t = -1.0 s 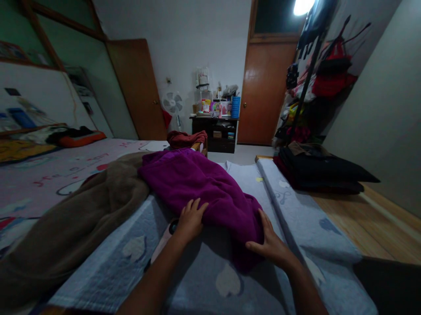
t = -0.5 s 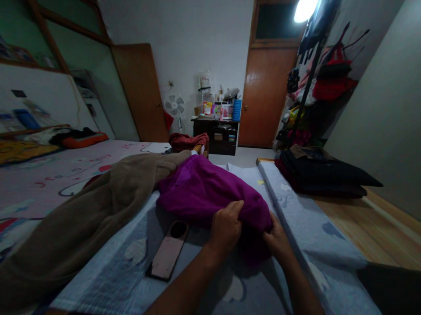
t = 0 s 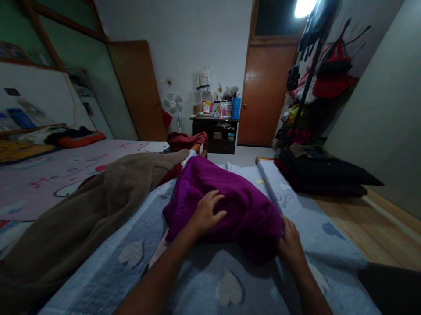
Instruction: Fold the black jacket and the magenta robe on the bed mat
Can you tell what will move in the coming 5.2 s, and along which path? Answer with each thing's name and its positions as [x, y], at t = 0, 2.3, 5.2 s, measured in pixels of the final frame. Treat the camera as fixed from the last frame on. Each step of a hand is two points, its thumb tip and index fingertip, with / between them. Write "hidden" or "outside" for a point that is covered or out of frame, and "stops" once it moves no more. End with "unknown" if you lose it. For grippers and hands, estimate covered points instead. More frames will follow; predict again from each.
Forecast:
magenta fleece robe: [222, 203] [228, 207] [229, 209]
left hand: [222, 212]/[222, 197] [202, 199]/[204, 190] [224, 192]/[219, 180]
right hand: [273, 227]/[275, 214] [256, 198]/[258, 191] [245, 186]/[246, 178]

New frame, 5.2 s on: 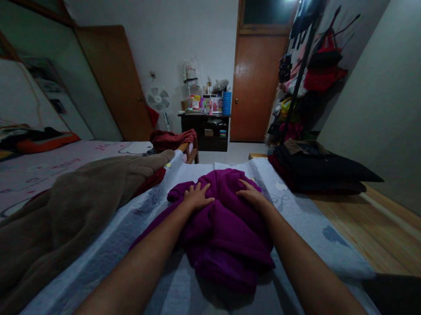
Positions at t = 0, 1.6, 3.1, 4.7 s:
left hand: [214, 199]/[209, 184] [202, 189]/[200, 185] [211, 186]/[208, 188] [200, 183]/[193, 170]
right hand: [238, 191]/[239, 180] [240, 182]/[239, 179] [247, 182]/[242, 188] [242, 189]/[241, 186]

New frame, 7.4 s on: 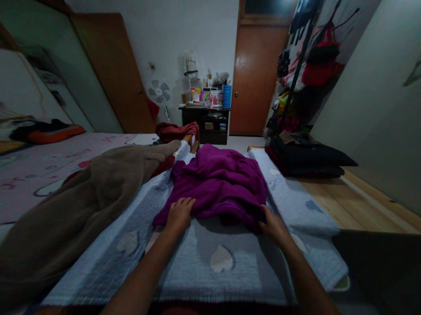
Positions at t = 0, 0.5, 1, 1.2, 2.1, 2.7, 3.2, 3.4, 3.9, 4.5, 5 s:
magenta fleece robe: [217, 185] [220, 184] [214, 186] [214, 185] [214, 184] [216, 184] [220, 190] [224, 191] [222, 190] stops
left hand: [189, 214]/[196, 201] [172, 198]/[178, 186] [218, 230]/[227, 203] [223, 222]/[234, 206] [216, 204]/[216, 195] [210, 190]/[212, 187] [246, 231]/[249, 226] [242, 245]/[247, 241] [200, 218]/[207, 205] [187, 216]/[193, 214] [201, 238]/[215, 221]
right hand: [260, 222]/[256, 206] [272, 203]/[271, 195] [253, 204]/[249, 194] [249, 200]/[246, 187] [242, 217]/[239, 198] [260, 201]/[253, 196] [330, 172]/[321, 167] [308, 190]/[311, 182] [252, 248]/[247, 220] [262, 229]/[253, 222] [265, 228]/[266, 220]

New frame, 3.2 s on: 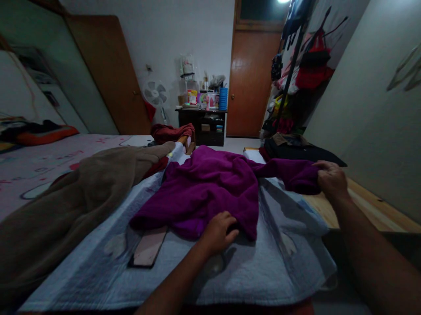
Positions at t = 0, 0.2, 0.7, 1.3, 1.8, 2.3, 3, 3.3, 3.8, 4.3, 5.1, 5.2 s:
magenta fleece robe: [212, 191] [216, 191] [214, 190] [211, 190] [212, 190] [214, 189] [218, 185] [219, 193] [221, 189] [222, 200] stops
left hand: [236, 231]/[240, 226] [232, 245]/[237, 241] [192, 219]/[199, 206] [178, 217]/[184, 215] [192, 239]/[206, 222] [191, 231]/[201, 218] [191, 215]/[200, 204] [202, 227]/[210, 220] [191, 224]/[203, 218] [195, 248]/[209, 232] [137, 235]/[149, 227] [133, 242]/[145, 233]
right hand: [318, 172]/[310, 167] [298, 189]/[301, 182] [243, 248]/[238, 221] [253, 229]/[245, 222] [256, 228]/[258, 220] [267, 223]/[269, 213] unknown

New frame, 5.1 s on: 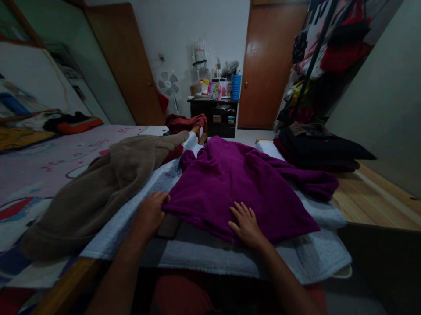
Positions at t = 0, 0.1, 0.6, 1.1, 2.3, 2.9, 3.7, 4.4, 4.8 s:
left hand: [160, 211]/[170, 205] [157, 216]/[166, 210] [172, 224]/[178, 211] [156, 218]/[168, 212] [223, 232]/[228, 232] [225, 250]/[229, 242] [237, 229]/[236, 228] [241, 227]/[240, 209] [240, 228]/[240, 209]
right hand: [229, 223]/[230, 208] [229, 224]/[230, 208] [225, 229]/[229, 208] [226, 231]/[229, 208] [240, 240]/[235, 235] [238, 243]/[236, 247] [297, 192]/[292, 196] [285, 196]/[285, 190] [293, 189]/[287, 193]

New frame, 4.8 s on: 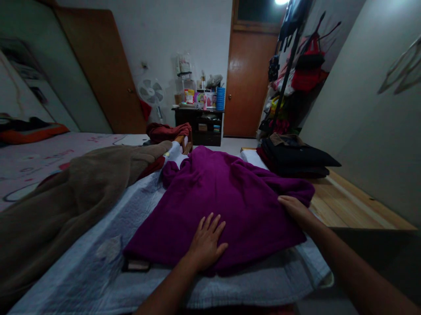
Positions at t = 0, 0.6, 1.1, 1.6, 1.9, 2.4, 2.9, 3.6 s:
right hand: [276, 198]/[271, 203] [269, 177]/[267, 176] [271, 185]/[272, 183] [269, 185]/[269, 185] [272, 182]/[270, 184] [273, 180]/[272, 186] [272, 181]/[273, 183] [243, 160]/[250, 148]

